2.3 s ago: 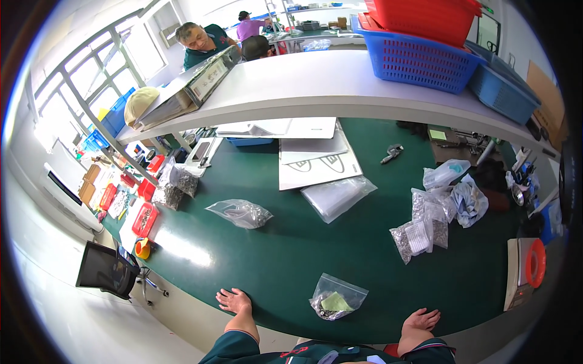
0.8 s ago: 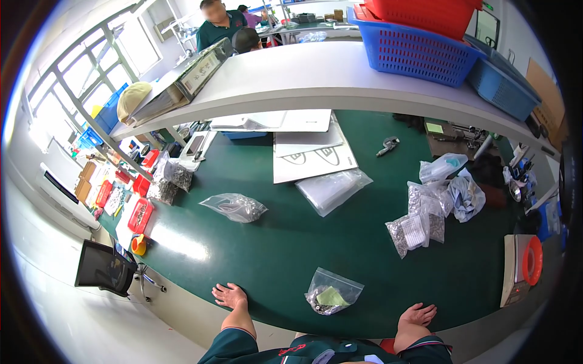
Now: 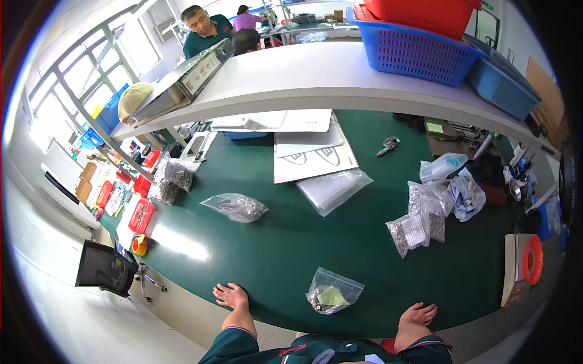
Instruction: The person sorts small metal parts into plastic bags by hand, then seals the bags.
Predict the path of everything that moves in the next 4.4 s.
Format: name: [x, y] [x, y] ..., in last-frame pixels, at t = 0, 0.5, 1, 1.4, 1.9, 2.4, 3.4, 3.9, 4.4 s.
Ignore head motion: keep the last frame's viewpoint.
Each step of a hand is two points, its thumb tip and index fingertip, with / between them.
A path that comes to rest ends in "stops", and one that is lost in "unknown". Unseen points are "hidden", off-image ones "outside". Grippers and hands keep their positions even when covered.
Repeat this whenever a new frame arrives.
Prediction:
left hand: [229, 285]/[218, 286] [229, 284]/[218, 286] [229, 284]/[218, 285] [229, 284]/[218, 285] [220, 283]/[210, 285] [229, 279]/[218, 278] [223, 283]/[212, 281] [234, 294]/[230, 290] [234, 293]/[227, 287]

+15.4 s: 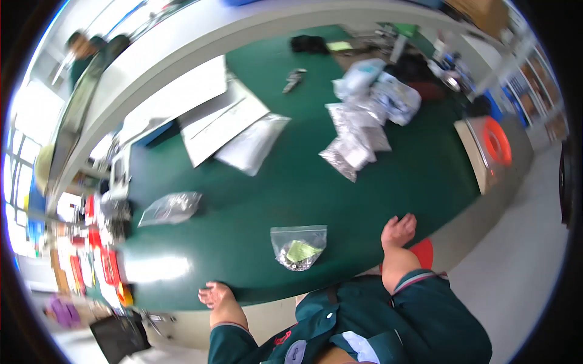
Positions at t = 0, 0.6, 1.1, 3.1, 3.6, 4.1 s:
right hand: [400, 218]/[412, 213] [394, 212]/[402, 202] [383, 212]/[391, 201] [392, 212]/[401, 201] [393, 212]/[402, 202] [398, 212]/[409, 205]

